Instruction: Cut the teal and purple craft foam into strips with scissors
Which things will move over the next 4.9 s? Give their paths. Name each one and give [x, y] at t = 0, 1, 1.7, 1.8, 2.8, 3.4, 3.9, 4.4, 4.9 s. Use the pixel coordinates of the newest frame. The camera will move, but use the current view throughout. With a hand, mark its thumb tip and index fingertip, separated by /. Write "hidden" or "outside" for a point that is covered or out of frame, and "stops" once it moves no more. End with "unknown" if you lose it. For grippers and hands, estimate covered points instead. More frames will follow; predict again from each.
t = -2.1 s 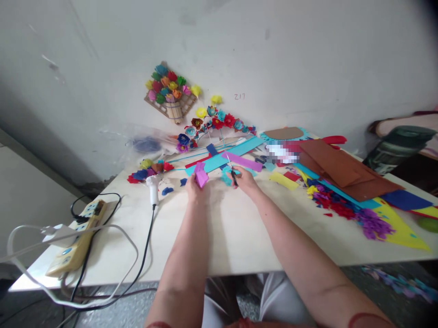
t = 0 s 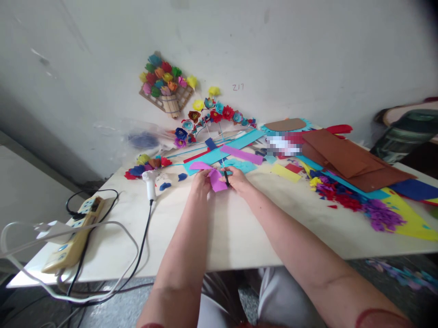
purple foam strip: [214, 178] [214, 174] [208, 168] [206, 167] [202, 167] stops
left hand: [211, 170]/[207, 167] [216, 173]/[214, 172] [214, 170]/[213, 169] [211, 168]/[210, 168] [203, 166]/[203, 162] stops
right hand: [220, 179]/[221, 171] [222, 176]/[223, 169] [222, 170]/[226, 168] [222, 168]/[226, 171] [222, 172]/[225, 177] [227, 171]/[228, 179] stops

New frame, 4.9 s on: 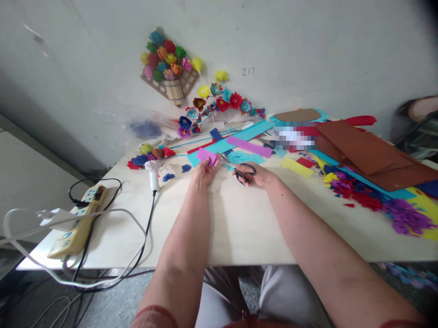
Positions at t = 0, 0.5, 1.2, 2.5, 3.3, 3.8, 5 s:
left hand: [209, 158]/[209, 153] [212, 158]/[212, 153] [215, 158]/[216, 155] [215, 158]/[217, 156] [219, 159]/[221, 158] [218, 159]/[220, 156] [214, 155]/[216, 153]

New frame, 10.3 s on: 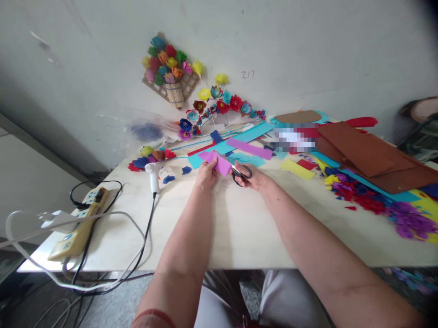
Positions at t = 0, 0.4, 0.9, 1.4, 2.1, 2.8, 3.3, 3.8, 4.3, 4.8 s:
left hand: [217, 156]/[215, 151] [218, 157]/[216, 153] [219, 157]/[215, 151] [219, 157]/[218, 156] [221, 158]/[221, 159] [221, 158]/[220, 157] [223, 158]/[223, 159] [224, 159]/[223, 160] [223, 159]/[222, 160] [220, 157]/[220, 156]

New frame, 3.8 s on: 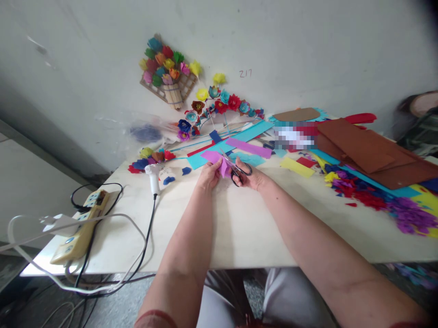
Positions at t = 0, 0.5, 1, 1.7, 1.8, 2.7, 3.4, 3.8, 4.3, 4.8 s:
left hand: [223, 158]/[223, 160] [222, 159]/[222, 160] [219, 157]/[220, 156] [214, 156]/[214, 155] [215, 156]/[215, 156] [216, 157]/[216, 154] [217, 157]/[217, 154] [220, 157]/[219, 157] stops

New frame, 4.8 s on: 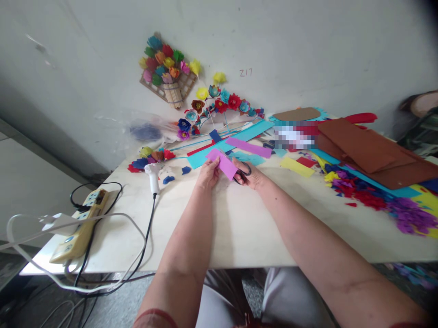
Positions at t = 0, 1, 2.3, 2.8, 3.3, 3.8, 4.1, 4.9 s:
black-handled scissors: [242, 172] [239, 174] [248, 169] [248, 171] [247, 171] [247, 172] [249, 172] [251, 169]

